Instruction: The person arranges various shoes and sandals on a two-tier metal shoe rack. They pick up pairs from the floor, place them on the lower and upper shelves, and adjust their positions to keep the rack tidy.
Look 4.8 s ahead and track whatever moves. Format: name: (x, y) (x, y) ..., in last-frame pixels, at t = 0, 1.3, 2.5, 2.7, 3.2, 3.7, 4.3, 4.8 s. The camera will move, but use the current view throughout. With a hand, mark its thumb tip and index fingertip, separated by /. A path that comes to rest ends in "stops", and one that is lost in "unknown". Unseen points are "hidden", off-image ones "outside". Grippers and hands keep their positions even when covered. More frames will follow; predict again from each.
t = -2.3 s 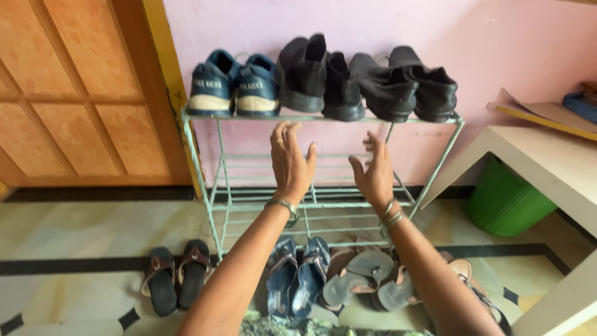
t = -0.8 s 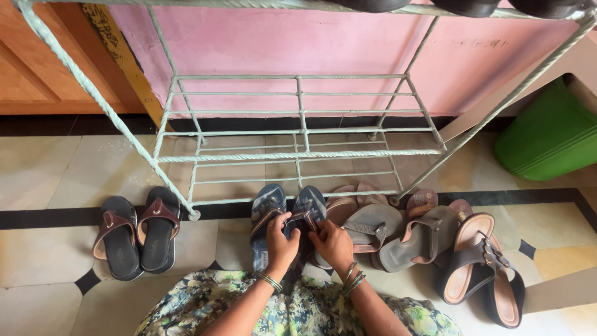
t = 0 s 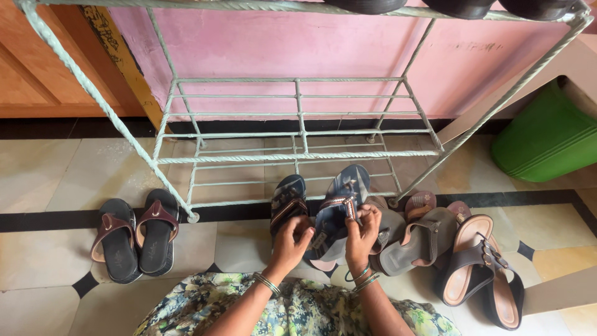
navy blue flip-flop sandal: (339, 213) (309, 166) (307, 130) (306, 125) (306, 120) (306, 118) (394, 111) (408, 113)
left hand: (313, 230)/(307, 219) (315, 226)/(302, 186) (314, 199)/(312, 171) (311, 199)/(312, 169) (307, 199)/(302, 162) (308, 201)/(305, 164) (309, 196)/(295, 159) (300, 194)/(288, 158)
right hand: (350, 218)/(355, 217) (320, 234)/(338, 199) (324, 177)/(327, 166) (322, 182)/(328, 164) (311, 189)/(325, 158) (314, 183)/(317, 161) (417, 156)/(423, 155) (425, 153)/(431, 149)

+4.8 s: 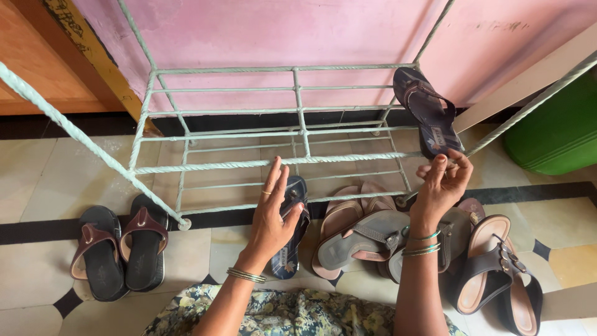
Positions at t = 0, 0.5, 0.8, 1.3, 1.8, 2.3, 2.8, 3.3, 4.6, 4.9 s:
navy blue flip-flop sandal: (291, 229) (291, 229) (287, 234) (292, 220) (264, 189) (256, 146) (242, 156) (195, 145) (109, 133) (95, 133)
left hand: (300, 203)/(286, 164) (302, 208)/(293, 171) (302, 208)/(292, 173) (299, 198)/(295, 188) (257, 187)/(258, 182) (312, 204)/(293, 179) (292, 201)/(257, 166) (239, 182)/(216, 161) (146, 166)/(135, 159) (142, 167)/(132, 160)
right hand: (442, 156)/(449, 152) (309, 209)/(318, 187) (302, 218)/(305, 208) (327, 213)/(327, 197) (324, 226)/(320, 201) (316, 202)/(314, 185) (310, 201)/(322, 163) (310, 204)/(317, 171) (291, 196)/(296, 170) (223, 185)/(222, 153)

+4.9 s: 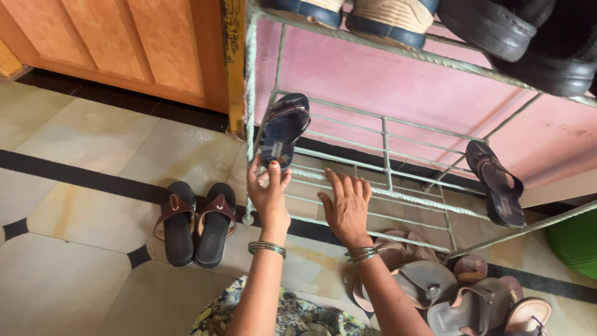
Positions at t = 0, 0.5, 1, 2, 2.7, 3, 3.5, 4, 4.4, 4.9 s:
navy blue flip-flop sandal: (495, 183) (495, 183) (495, 183) (457, 173) (313, 141) (315, 140) stops
left hand: (275, 162)/(261, 155) (277, 170)/(267, 160) (276, 162)/(269, 165) (270, 164)/(260, 165) (273, 166)/(264, 166) (274, 170)/(267, 170) (302, 184)/(293, 178) (285, 187)/(278, 179) (280, 177)/(262, 162) (242, 191)/(232, 187)
right hand: (321, 194)/(330, 170) (322, 191)/(331, 173) (319, 191)/(327, 175) (450, 199)/(471, 187) (288, 176)/(315, 158) (290, 177)/(316, 155) (294, 174)/(314, 149) (291, 179)/(319, 151) stops

